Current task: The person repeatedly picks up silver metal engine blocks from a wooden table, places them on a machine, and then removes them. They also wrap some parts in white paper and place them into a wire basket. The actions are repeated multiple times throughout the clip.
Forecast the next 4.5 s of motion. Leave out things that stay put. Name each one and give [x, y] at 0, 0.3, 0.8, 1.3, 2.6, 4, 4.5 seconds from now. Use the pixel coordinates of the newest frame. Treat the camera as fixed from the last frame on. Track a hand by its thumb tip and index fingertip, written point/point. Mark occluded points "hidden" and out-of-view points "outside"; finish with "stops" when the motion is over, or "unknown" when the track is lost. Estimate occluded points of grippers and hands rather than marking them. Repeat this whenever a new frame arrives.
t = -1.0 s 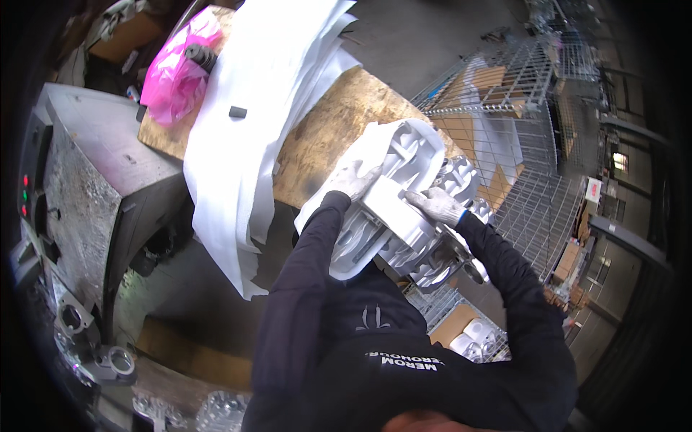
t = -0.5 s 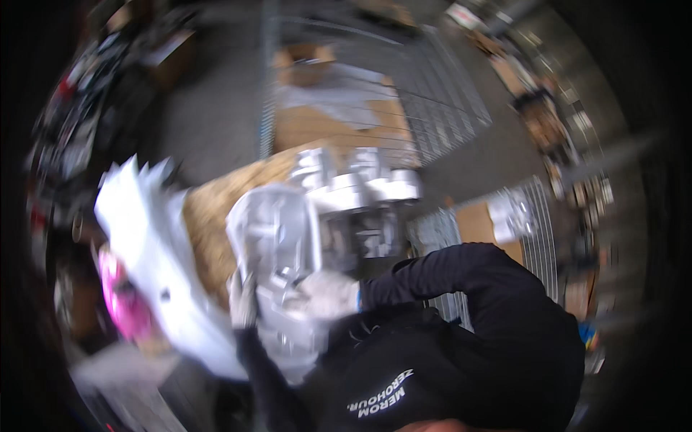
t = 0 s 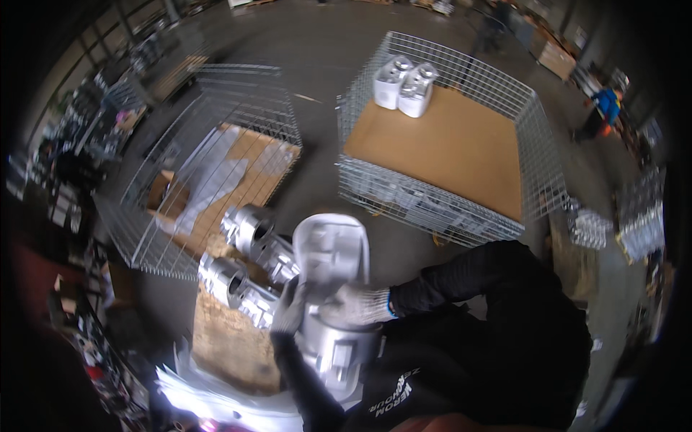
silver metal casting wrapped in white sheet: [333, 308] [414, 245] [459, 207] [472, 189] [457, 98] [441, 98] [443, 95]
left hand: [303, 290]/[298, 280] [405, 218]/[408, 210] [475, 180]/[465, 185] [470, 174]/[471, 180] [444, 91]/[446, 91] [431, 89]/[426, 90] [440, 98]/[431, 93]
right hand: [328, 315]/[332, 309] [420, 237]/[413, 231] [478, 165]/[475, 183] [493, 154]/[492, 163] [464, 81]/[461, 83] [444, 77]/[446, 80] [443, 74]/[445, 76]

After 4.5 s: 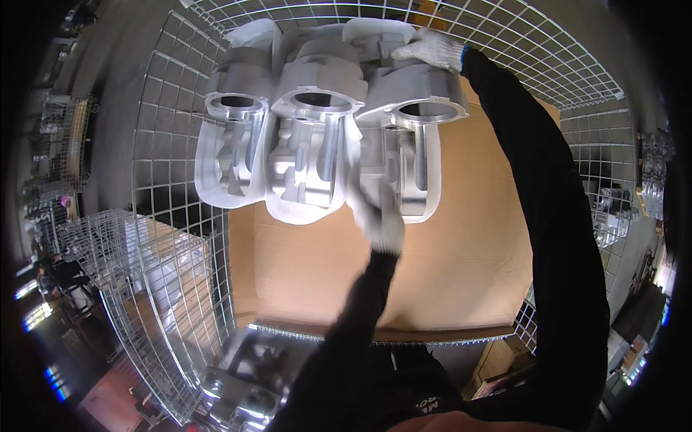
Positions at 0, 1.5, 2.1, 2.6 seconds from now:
left hand: [383, 188]/[351, 174] [364, 179]/[354, 177] [339, 398]/[332, 394] outside/[376, 430]
right hand: [391, 57]/[400, 50] [421, 33]/[439, 28] [444, 344]/[455, 330] [388, 312]/[389, 311]

